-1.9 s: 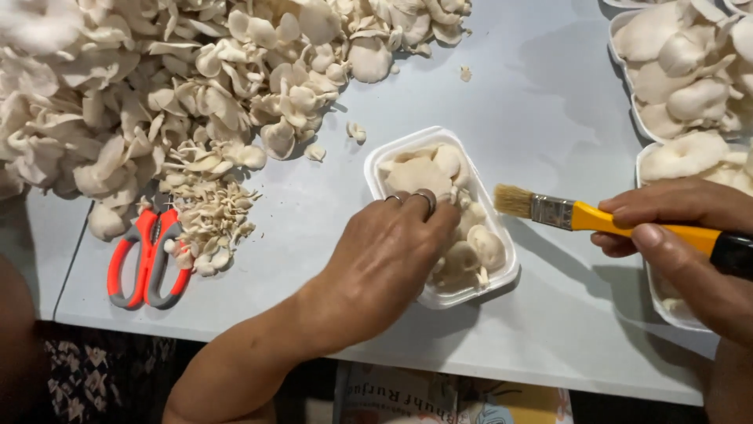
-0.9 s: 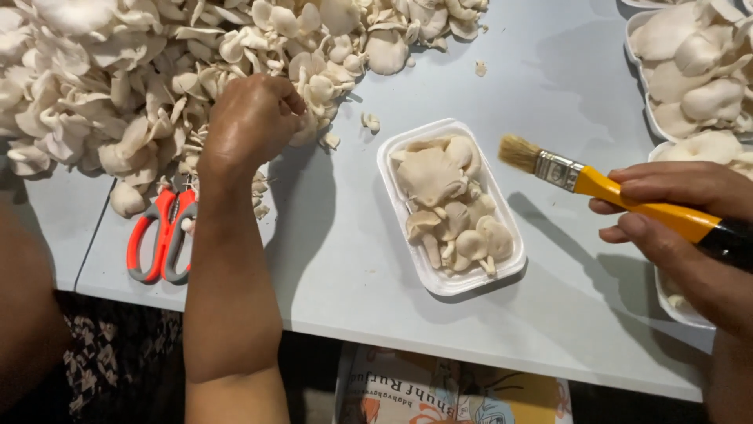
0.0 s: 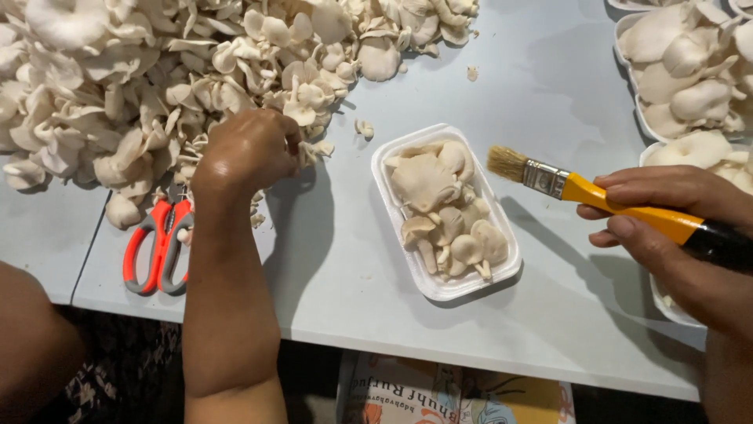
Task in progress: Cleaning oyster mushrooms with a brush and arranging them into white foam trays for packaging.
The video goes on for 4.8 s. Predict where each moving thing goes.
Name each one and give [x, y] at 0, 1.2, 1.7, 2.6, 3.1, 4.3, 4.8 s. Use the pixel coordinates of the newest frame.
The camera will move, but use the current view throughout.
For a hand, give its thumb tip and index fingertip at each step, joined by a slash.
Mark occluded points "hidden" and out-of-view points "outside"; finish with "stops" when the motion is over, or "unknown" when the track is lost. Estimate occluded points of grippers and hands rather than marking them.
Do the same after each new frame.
yellow and black handled brush: [624, 206] [639, 202] [628, 228] [615, 261] [625, 257] [596, 251] [615, 235]
small oyster mushroom: hidden hidden hidden hidden [374, 124] hidden [472, 218]
left hand: [290, 171]/[295, 152] [459, 236]/[451, 228] [430, 245]/[431, 255] [293, 108]/[285, 112] [387, 116]/[411, 110] [439, 166]/[429, 144] [325, 96]/[318, 89]
right hand: [621, 222]/[613, 197] [637, 216]/[628, 191] [657, 259]/[641, 227] [593, 266]/[578, 248] [603, 261]/[585, 239] [578, 252]/[565, 233] [620, 241]/[601, 226]

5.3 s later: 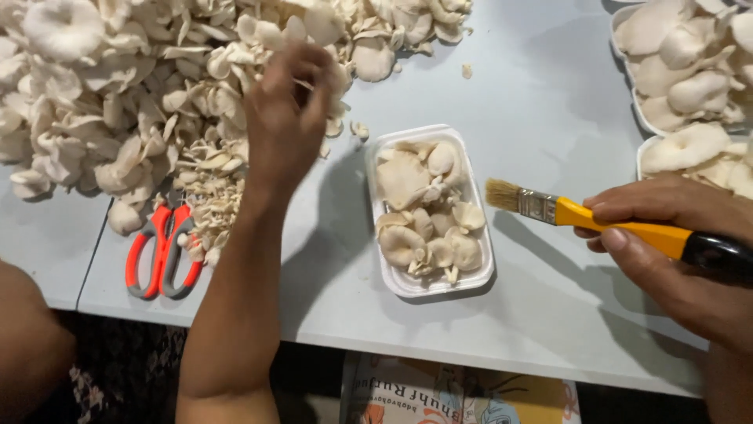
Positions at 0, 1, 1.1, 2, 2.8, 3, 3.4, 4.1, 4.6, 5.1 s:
yellow and black handled brush: [620, 227] [622, 235] [617, 236] [613, 215] [611, 221] [603, 227] [609, 218] [602, 220] stops
small round oyster mushroom: [333, 78] hidden hidden [472, 214] stops
fan-shaped oyster mushroom: hidden hidden hidden [260, 36] [447, 209] [447, 209] [451, 218] stops
round flat oyster mushroom: hidden hidden hidden [289, 83] [289, 83] [289, 83] [292, 83] hidden hidden [423, 191]
left hand: [327, 73]/[331, 70] [461, 239]/[475, 226] [464, 240]/[479, 225] [266, 69]/[270, 54] [436, 242]/[444, 251] [438, 252]/[448, 243] [292, 93]/[294, 102] [339, 98]/[349, 95] [410, 221]/[422, 180] [417, 180]/[408, 192]
right hand: [610, 230]/[595, 213] [605, 237]/[593, 218] [612, 242]/[594, 224] [626, 225]/[609, 205] [626, 234]/[605, 210] [625, 245]/[604, 219] [632, 234]/[610, 210] [611, 234]/[593, 214] stops

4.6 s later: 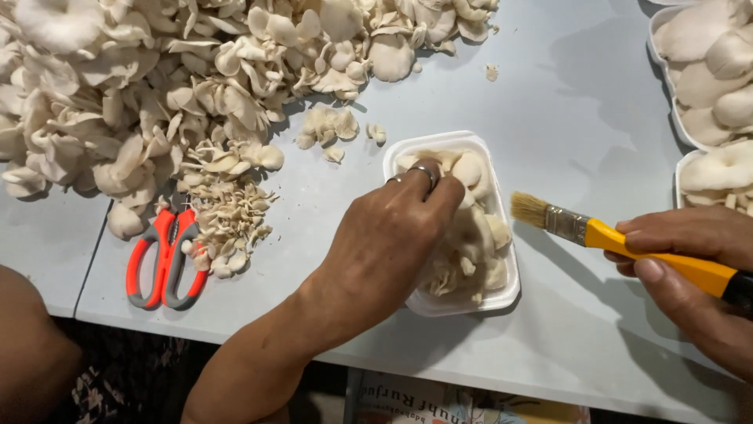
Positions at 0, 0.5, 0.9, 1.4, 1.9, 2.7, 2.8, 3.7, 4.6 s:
yellow and black handled brush: [638, 247] [644, 250] [650, 242] [649, 236] [648, 229] [644, 255] [655, 257] [661, 262] [649, 240]
large flat oyster mushroom: hidden hidden hidden hidden [346, 68] [455, 158] [447, 166] stops
left hand: [430, 237]/[447, 196] [445, 199]/[432, 210] [314, 83]/[318, 69] [322, 80]/[326, 66] [332, 64]/[338, 65] [466, 175]/[442, 181] [453, 158]/[444, 153] [370, 132]/[337, 86] [265, 37]/[243, 34]
right hand: [652, 266]/[632, 242] [656, 266]/[636, 243] [648, 250]/[633, 230] [629, 226]/[623, 211] [626, 230]/[621, 211] [622, 264]/[618, 238] [630, 268]/[624, 240] [641, 269]/[633, 240] [631, 246]/[623, 224]

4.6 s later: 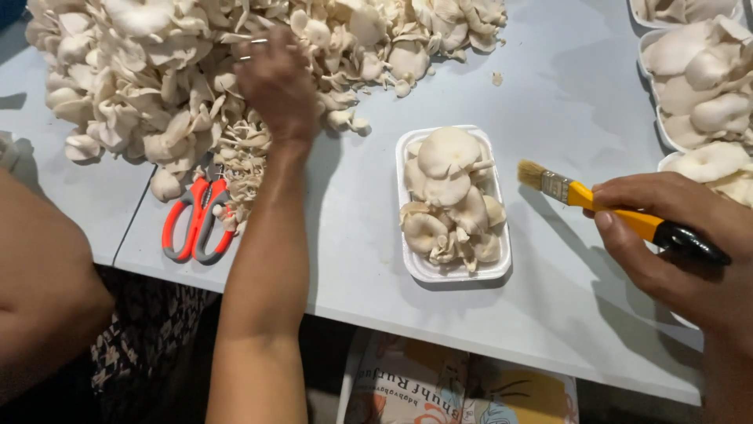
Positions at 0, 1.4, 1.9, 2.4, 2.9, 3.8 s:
yellow and black handled brush: [618, 212] [664, 214] [660, 217] [600, 222] [648, 210] [671, 190]
left hand: [301, 36]/[283, 33] [484, 183]/[473, 187] [503, 175]/[502, 168] [311, 78]/[319, 82] [302, 80]/[322, 79] [531, 146]/[583, 137]
right hand: [602, 217]/[597, 199] [641, 213]/[641, 198] [634, 218]/[631, 201] [589, 234]/[580, 213] [648, 211]/[629, 192] [642, 187]/[642, 171]

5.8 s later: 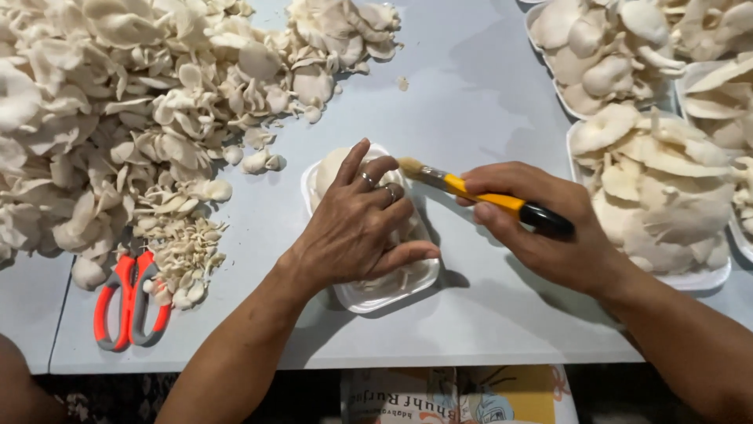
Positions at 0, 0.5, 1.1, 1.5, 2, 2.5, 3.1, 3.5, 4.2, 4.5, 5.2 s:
yellow and black handled brush: [485, 197] [482, 231] [459, 275] [508, 235] [550, 206] [584, 187] [548, 196] [502, 193] [463, 212] [474, 190] [445, 214]
left hand: [437, 253]/[401, 212] [321, 148]/[356, 131] [385, 180]/[387, 167] [320, 138]/[325, 118] [246, 161]/[260, 155] [374, 136]/[380, 133] [393, 128]/[393, 144] [383, 161]/[388, 164] [375, 156]/[371, 177] [360, 150]/[382, 155] [339, 128]/[361, 143]
right hand: [480, 209]/[467, 185] [480, 249]/[462, 224] [460, 301]/[433, 269] [528, 260]/[497, 228] [552, 224]/[523, 193] [571, 205]/[563, 165] [538, 215]/[527, 182] [501, 220]/[488, 185] [474, 235]/[447, 209] [486, 215]/[465, 182] [459, 240]/[433, 214]

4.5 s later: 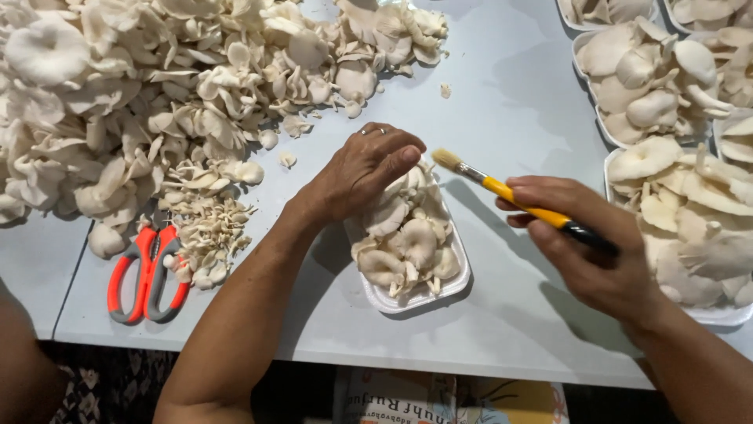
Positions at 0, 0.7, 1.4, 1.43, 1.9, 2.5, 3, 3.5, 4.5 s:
yellow and black handled brush: [524, 203] [488, 223] [568, 215] [574, 213] [516, 204] [553, 195] [571, 195] [569, 197] [549, 245]
tiny thin-stemmed oyster mushroom: hidden hidden hidden hidden hidden hidden [300, 170] [405, 235] hidden
left hand: [413, 150]/[423, 158] [395, 125]/[401, 144] [338, 114]/[344, 108] [307, 98]/[313, 96] [206, 154]/[223, 150] [235, 163]/[250, 140] [306, 168]/[311, 152] [397, 241]/[387, 232] [353, 255]/[357, 213]
right hand: [533, 229]/[516, 194] [500, 251]/[476, 222] [585, 233]/[557, 202] [592, 231]/[563, 199] [535, 218]/[512, 190] [580, 211]/[550, 179] [599, 210]/[565, 176] [595, 214]/[562, 181] [558, 265]/[534, 230]

